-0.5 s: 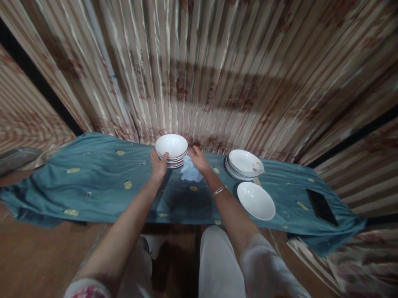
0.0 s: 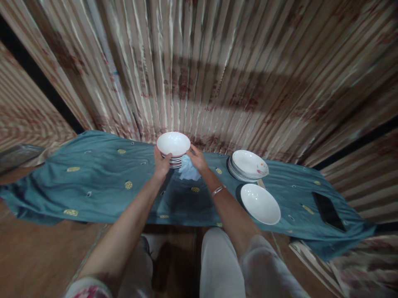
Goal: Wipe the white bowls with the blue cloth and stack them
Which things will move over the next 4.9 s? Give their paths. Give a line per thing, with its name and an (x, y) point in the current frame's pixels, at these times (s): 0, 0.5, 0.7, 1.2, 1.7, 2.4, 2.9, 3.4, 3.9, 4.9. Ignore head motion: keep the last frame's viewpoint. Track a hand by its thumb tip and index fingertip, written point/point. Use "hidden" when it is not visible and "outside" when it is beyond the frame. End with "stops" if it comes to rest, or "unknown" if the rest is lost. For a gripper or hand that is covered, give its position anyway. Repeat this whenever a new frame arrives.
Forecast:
red-rimmed white bowl: (173, 145) (195, 155) (198, 173) (194, 183) (189, 183) (194, 183) (190, 183) (192, 183) (194, 182) (191, 184)
blue cloth: (189, 170) (204, 192) (206, 209) (212, 205) (197, 185) (185, 178) (194, 171) (203, 181) (194, 201) (194, 180)
right hand: (185, 150)/(187, 143) (209, 169)/(211, 159) (212, 185)/(213, 176) (220, 187)/(220, 180) (202, 190)/(193, 184) (184, 189)/(177, 177) (194, 181)/(189, 174) (203, 189)/(204, 192) (190, 195)/(191, 200) (192, 175)/(190, 174)

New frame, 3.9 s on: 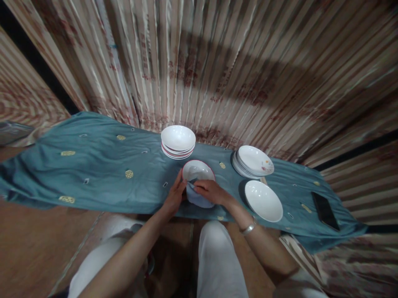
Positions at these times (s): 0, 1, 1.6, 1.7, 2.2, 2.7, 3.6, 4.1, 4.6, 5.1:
blue cloth: (198, 195) (197, 173) (206, 183) (204, 186) (195, 192) (197, 177) (202, 197) (194, 185) (197, 171) (207, 179)
right hand: (194, 188)/(194, 193) (196, 168)/(194, 167) (204, 182)/(203, 184) (203, 184)/(202, 188) (190, 183)/(188, 184) (196, 172)/(193, 169) (196, 189)/(194, 193) (190, 179)/(184, 176) (196, 172)/(193, 164) (208, 179)/(207, 180)

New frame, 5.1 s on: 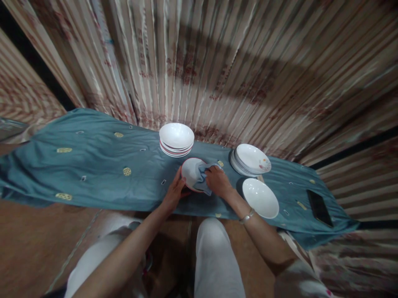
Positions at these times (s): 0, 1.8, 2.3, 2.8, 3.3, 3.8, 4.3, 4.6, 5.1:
red-rimmed white bowl: (195, 174) (206, 178) (199, 179) (198, 179) (200, 175) (198, 184) (197, 182) stops
blue cloth: (205, 176) (219, 183) (216, 179) (204, 166) (188, 172) (187, 166) (203, 165) (213, 168) (215, 181)
left hand: (186, 176)/(180, 167) (183, 175)/(187, 173) (186, 176)/(186, 178) (185, 176)/(186, 175) (182, 174)/(185, 176) (181, 173)/(188, 172) (181, 173)/(188, 172) (180, 175)/(187, 172) (180, 174)/(190, 169)
right hand: (206, 177)/(205, 178) (222, 170)/(218, 173) (214, 166)/(213, 173) (201, 161)/(203, 168) (185, 191)/(182, 188) (187, 168)/(188, 175) (207, 165)/(202, 169) (212, 176)/(208, 170) (203, 193)/(207, 181)

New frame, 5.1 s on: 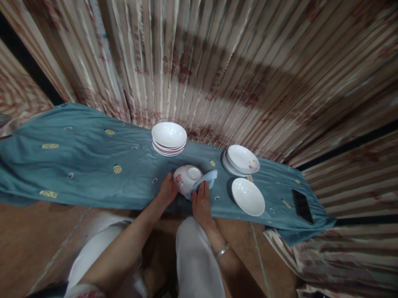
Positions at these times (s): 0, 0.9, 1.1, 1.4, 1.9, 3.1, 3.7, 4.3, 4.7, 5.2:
blue cloth: (206, 180) (175, 174) (172, 170) (176, 163) (185, 162) (208, 177) (202, 190) (183, 170) (183, 164) (192, 166)
right hand: (194, 192)/(199, 181) (177, 191)/(172, 185) (174, 184)/(171, 181) (175, 173)/(175, 172) (186, 161)/(184, 167) (201, 184)/(203, 176) (192, 203)/(195, 190) (180, 190)/(176, 181) (178, 174)/(178, 170) (190, 168)/(190, 164)

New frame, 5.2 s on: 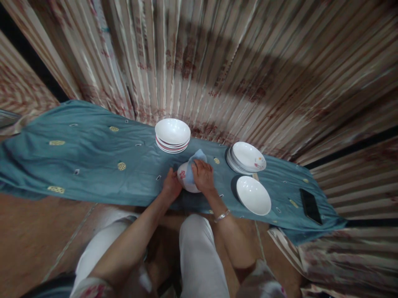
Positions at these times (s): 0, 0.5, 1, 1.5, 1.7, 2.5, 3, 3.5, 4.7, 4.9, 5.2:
blue cloth: (195, 163) (200, 171) (203, 181) (195, 172) (190, 169) (179, 168) (191, 162) (206, 173) (196, 188) (191, 185) (199, 182)
right hand: (193, 165)/(193, 161) (201, 172)/(202, 165) (194, 190)/(200, 180) (180, 194)/(183, 181) (179, 190)/(178, 179) (180, 165)/(181, 167) (194, 158)/(192, 162) (209, 172)/(204, 168) (194, 194)/(190, 185) (189, 193)/(184, 185) (202, 183)/(199, 174)

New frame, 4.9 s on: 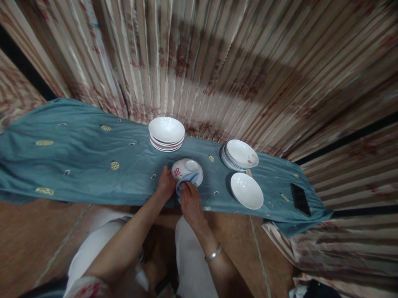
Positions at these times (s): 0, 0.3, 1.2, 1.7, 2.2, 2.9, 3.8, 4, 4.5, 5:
red-rimmed white bowl: (187, 171) (186, 172) (184, 173) (184, 173) (186, 172) (196, 166) (206, 181) (221, 196) (264, 197) (253, 189)
blue cloth: (186, 183) (193, 179) (189, 172) (194, 169) (196, 174) (210, 166) (220, 193) (233, 216) (285, 219) (273, 205)
left hand: (167, 167)/(178, 163) (167, 167)/(178, 163) (168, 167)/(178, 163) (167, 167)/(179, 163) (171, 167)/(183, 163) (182, 166)/(188, 166) (191, 182)/(187, 177) (208, 195)/(204, 187) (250, 199)/(247, 193) (240, 191)/(242, 184)
right hand: (184, 191)/(179, 183) (196, 181)/(193, 172) (190, 174)/(189, 168) (191, 180)/(186, 171) (189, 193)/(190, 180) (209, 177)/(209, 165) (224, 184)/(219, 184) (240, 199)/(232, 200) (283, 199)/(286, 213) (266, 189)/(274, 201)

